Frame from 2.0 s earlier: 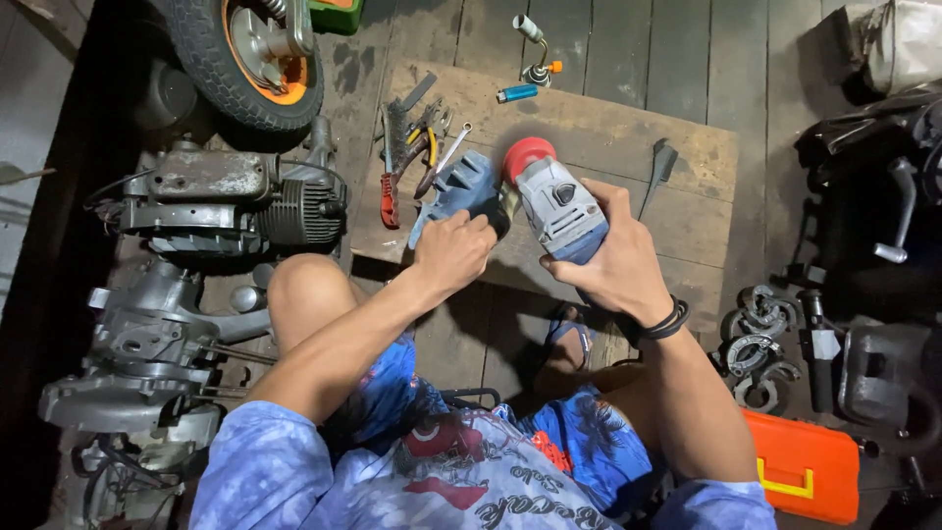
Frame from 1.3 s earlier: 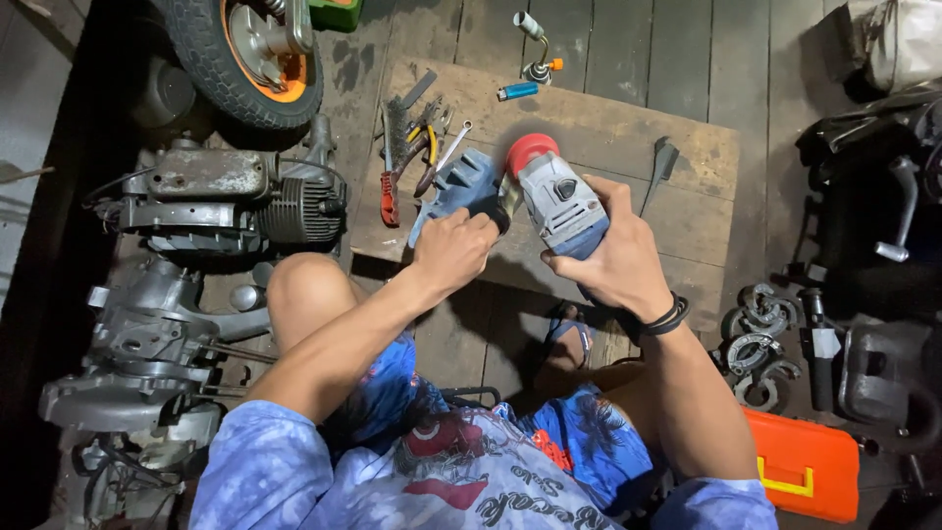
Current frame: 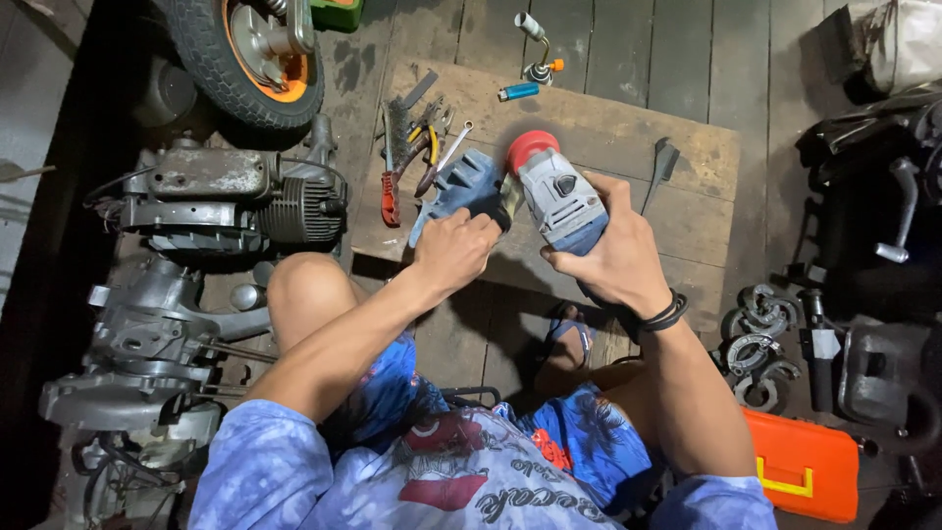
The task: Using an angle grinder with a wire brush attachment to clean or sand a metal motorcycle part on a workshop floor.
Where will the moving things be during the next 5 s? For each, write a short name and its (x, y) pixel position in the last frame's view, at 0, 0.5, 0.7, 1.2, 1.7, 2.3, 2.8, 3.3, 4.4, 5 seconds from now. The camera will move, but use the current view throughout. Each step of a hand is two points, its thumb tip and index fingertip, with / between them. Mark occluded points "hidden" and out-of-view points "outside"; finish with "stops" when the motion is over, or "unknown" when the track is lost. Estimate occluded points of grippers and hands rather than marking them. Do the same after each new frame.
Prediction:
angle grinder with red wire cup brush: (562, 202) (561, 211) (561, 211) (562, 211) (560, 212) (560, 211) (563, 202) (565, 196) (573, 183) (571, 183)
right hand: (546, 253)/(588, 173) (545, 262)/(588, 183) (545, 262)/(586, 180) (545, 260)/(588, 181) (544, 264)/(586, 182) (546, 261)/(586, 182) (544, 254)/(589, 177) (545, 245)/(591, 173) (549, 233)/(600, 164) (549, 235)/(600, 163)

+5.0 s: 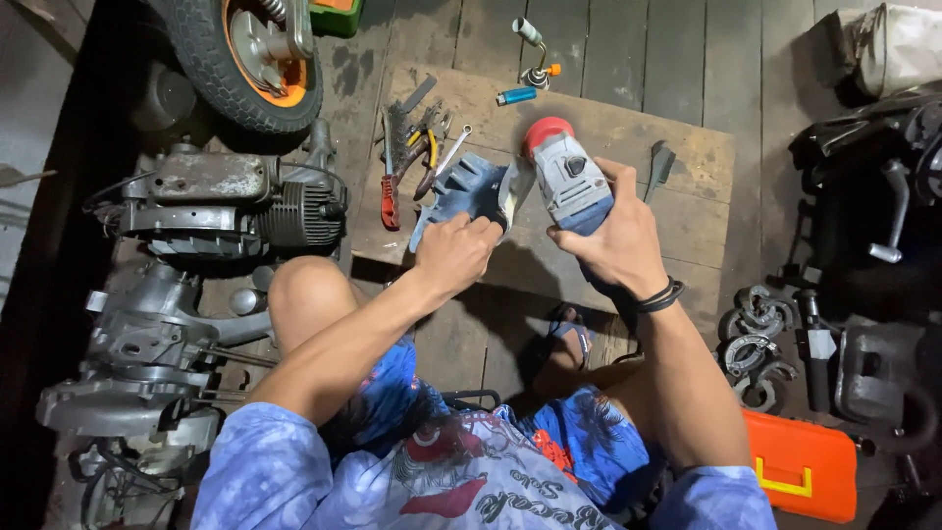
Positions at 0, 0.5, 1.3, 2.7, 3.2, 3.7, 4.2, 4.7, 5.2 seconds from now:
angle grinder with red wire cup brush: (571, 184) (561, 197) (560, 203) (559, 205) (561, 201) (559, 198) (557, 200) stops
curved blue-grey metal motorcycle part: (474, 190) (470, 179) (467, 181) (469, 181) (470, 178) (468, 177) (469, 166) stops
left hand: (490, 228)/(483, 243) (488, 223)/(475, 230) (484, 220)/(474, 233) (484, 219)/(472, 235) (487, 223)/(475, 231) (486, 222)/(471, 232) (482, 213)/(461, 218) stops
right hand: (549, 236)/(599, 165) (541, 246)/(586, 174) (537, 254)/(584, 179) (538, 256)/(584, 181) (536, 250)/(585, 177) (535, 248)/(582, 177) (531, 248)/(580, 177) (531, 251)/(579, 177) (532, 257)/(580, 180)

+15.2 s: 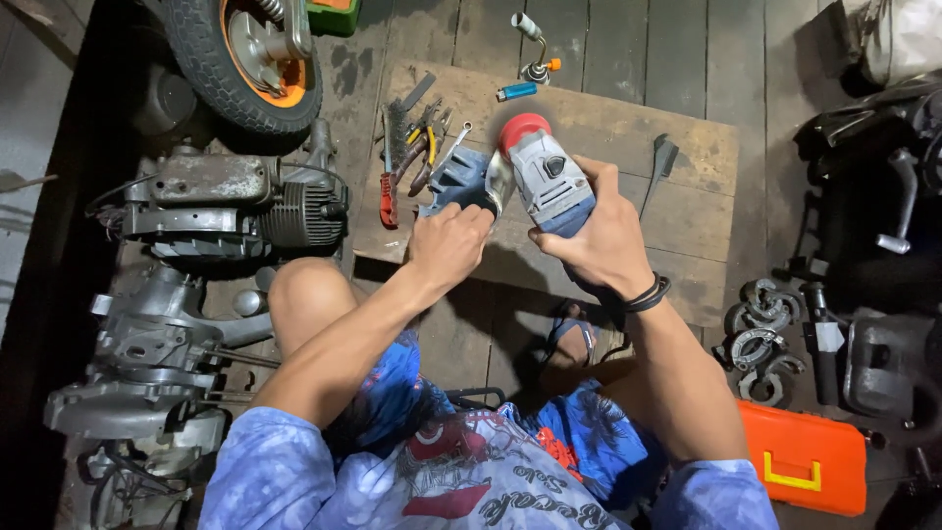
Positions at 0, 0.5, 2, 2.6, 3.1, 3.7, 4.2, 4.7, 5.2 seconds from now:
angle grinder with red wire cup brush: (553, 185) (551, 192) (548, 197) (553, 200) (554, 195) (553, 197) (557, 189) (557, 190) (600, 172)
curved blue-grey metal motorcycle part: (468, 180) (465, 181) (462, 182) (461, 176) (463, 176) (462, 177) (465, 174) (464, 184) (472, 198)
right hand: (531, 236)/(578, 162) (531, 242)/(574, 165) (526, 247)/(571, 168) (529, 249)/(576, 171) (532, 245)/(577, 170) (531, 247)/(577, 173) (537, 237)/(584, 170) (534, 241)/(580, 169) (568, 216)/(626, 157)

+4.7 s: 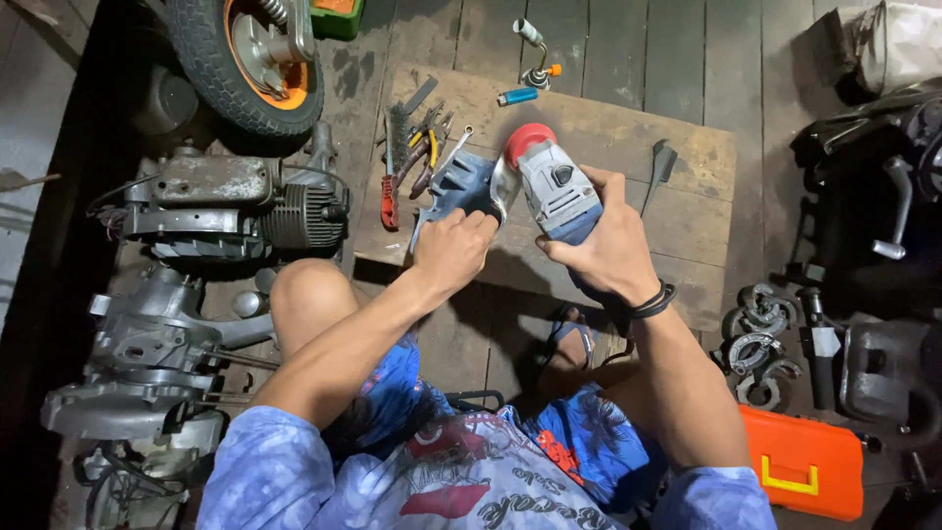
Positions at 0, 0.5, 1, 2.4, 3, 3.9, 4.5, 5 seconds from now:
angle grinder with red wire cup brush: (561, 193) (604, 176) (640, 173) (567, 184) stops
curved blue-grey metal motorcycle part: (468, 187) (476, 202) (493, 159) (476, 166) (477, 166) (470, 160) (472, 162) (473, 169)
left hand: (488, 225)/(481, 238) (485, 240)/(486, 231) (466, 176)/(462, 148) (468, 208)/(442, 149) (470, 204)/(443, 149) (466, 200)/(436, 147) (468, 204)/(437, 153) (470, 208)/(440, 153)
right hand: (538, 244)/(584, 172) (572, 219)/(629, 161) (597, 217)/(666, 163) (537, 225)/(590, 175) stops

